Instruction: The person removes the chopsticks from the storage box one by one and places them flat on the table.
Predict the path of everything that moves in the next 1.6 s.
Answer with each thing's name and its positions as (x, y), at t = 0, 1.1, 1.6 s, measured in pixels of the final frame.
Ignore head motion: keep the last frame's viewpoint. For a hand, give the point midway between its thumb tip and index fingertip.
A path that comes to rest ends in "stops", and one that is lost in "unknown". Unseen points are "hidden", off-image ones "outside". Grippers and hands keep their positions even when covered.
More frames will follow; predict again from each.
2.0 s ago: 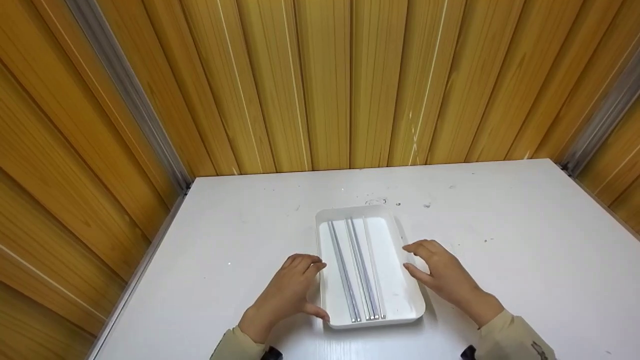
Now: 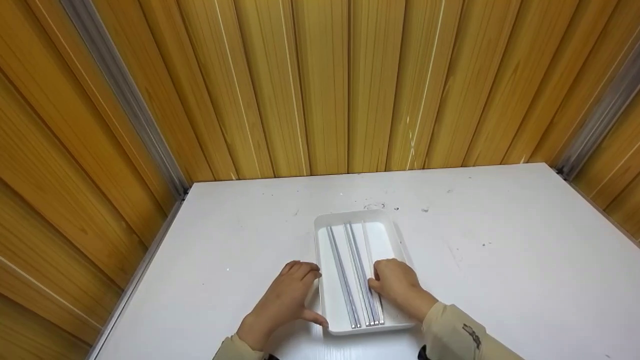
right hand: (381, 286) (382, 284) (391, 278)

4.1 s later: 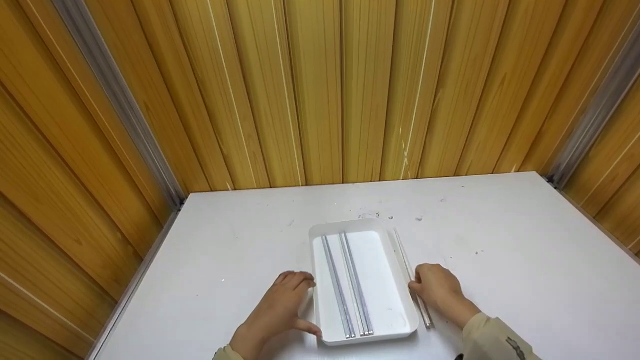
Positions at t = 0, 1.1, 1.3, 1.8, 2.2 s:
right hand: (420, 290) (421, 292) (421, 289) (419, 280) (415, 274)

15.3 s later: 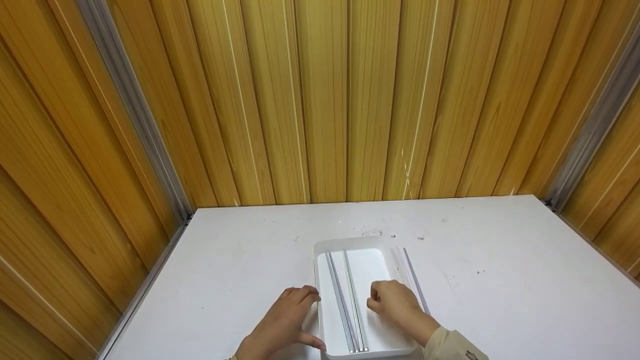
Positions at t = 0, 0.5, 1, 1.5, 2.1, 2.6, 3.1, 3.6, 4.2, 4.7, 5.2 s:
pale green chopstick: (355, 300) (355, 300) (355, 300) (356, 300) (357, 300) (359, 300) (365, 298) (379, 290) (399, 280) (415, 285) (425, 288)
right hand: (378, 306) (369, 315) (369, 316) (366, 315) (366, 315) (365, 315) (373, 311) (387, 304) (408, 294) (425, 298) (432, 302)

